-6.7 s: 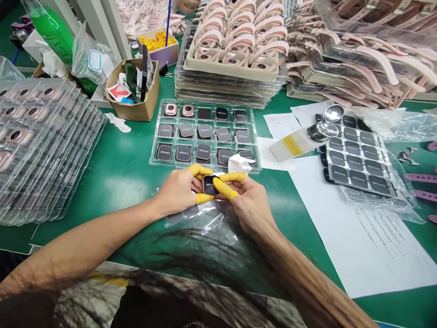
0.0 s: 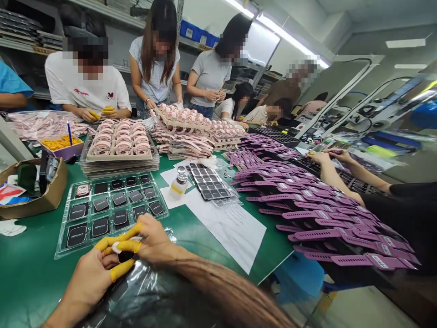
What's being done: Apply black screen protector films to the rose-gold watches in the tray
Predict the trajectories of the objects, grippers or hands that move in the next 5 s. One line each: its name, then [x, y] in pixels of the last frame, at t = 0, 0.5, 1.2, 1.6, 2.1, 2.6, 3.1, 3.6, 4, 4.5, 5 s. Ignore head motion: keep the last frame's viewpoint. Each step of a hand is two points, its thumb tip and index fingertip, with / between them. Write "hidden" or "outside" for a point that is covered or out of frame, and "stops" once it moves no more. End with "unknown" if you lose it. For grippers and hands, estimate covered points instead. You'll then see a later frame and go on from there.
rose-gold watch body: [124, 253] [119, 258] [114, 240] [112, 240] [132, 249] [135, 254] [134, 254] [134, 254] [130, 251] [100, 190] [102, 192]
black screen protector film: hidden hidden hidden hidden [141, 251] [133, 254] [134, 254] [134, 254] [130, 251] [100, 190] [102, 192]
white wiping cloth: [117, 247] [119, 258] [146, 233] stops
left hand: [135, 262]/[126, 243] [139, 271]/[130, 245] [123, 251]/[119, 235] [124, 250]/[114, 235] [140, 264]/[134, 239] [138, 269]/[139, 243] [139, 269]/[139, 246] [139, 269]/[138, 253] [142, 265]/[134, 242] [97, 189]/[100, 190] [81, 199]/[89, 189]
right hand: [122, 252]/[122, 247] [132, 240]/[133, 242] [124, 275]/[122, 270] [126, 269]/[123, 271] [138, 245]/[145, 238] [126, 252]/[138, 244] [126, 253]/[138, 244] [125, 252]/[137, 246] [129, 250]/[137, 238] [121, 278]/[116, 277] [120, 279]/[116, 276]

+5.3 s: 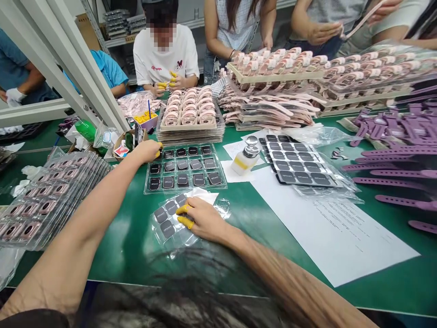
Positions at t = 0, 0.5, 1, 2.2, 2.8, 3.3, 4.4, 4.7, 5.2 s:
rose-gold watch body: [158, 150] [186, 194] [176, 190] [177, 187] [178, 190] [186, 198] [192, 205] stops
left hand: [158, 154]/[161, 151] [191, 195]/[187, 184] [177, 185]/[176, 185] [184, 200]/[181, 185] [185, 201]/[183, 187] [193, 214]/[190, 192] [197, 218]/[197, 198] stops
right hand: [178, 218]/[176, 216] [188, 198]/[194, 192] [189, 219]/[194, 207] [183, 217]/[178, 210] [174, 221]/[172, 219] unknown

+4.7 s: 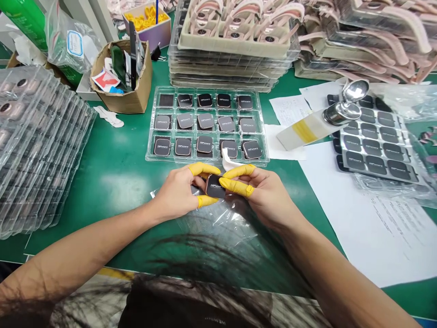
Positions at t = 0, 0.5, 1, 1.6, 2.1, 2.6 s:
rose-gold watch body: [216, 186] [214, 186] [214, 185] [170, 115] [160, 96] hidden
black screen protector film: [216, 186] [215, 186] [214, 185] [170, 115] [160, 96] hidden
left hand: [216, 201]/[218, 176] [213, 200]/[219, 176] [215, 202]/[217, 176] [171, 96]/[169, 101] [173, 91]/[163, 87] [171, 103]/[163, 101]
right hand: [219, 188]/[224, 179] [217, 189]/[224, 179] [214, 189]/[221, 171] [197, 199]/[183, 190] [192, 198]/[189, 194] [196, 187]/[190, 182]

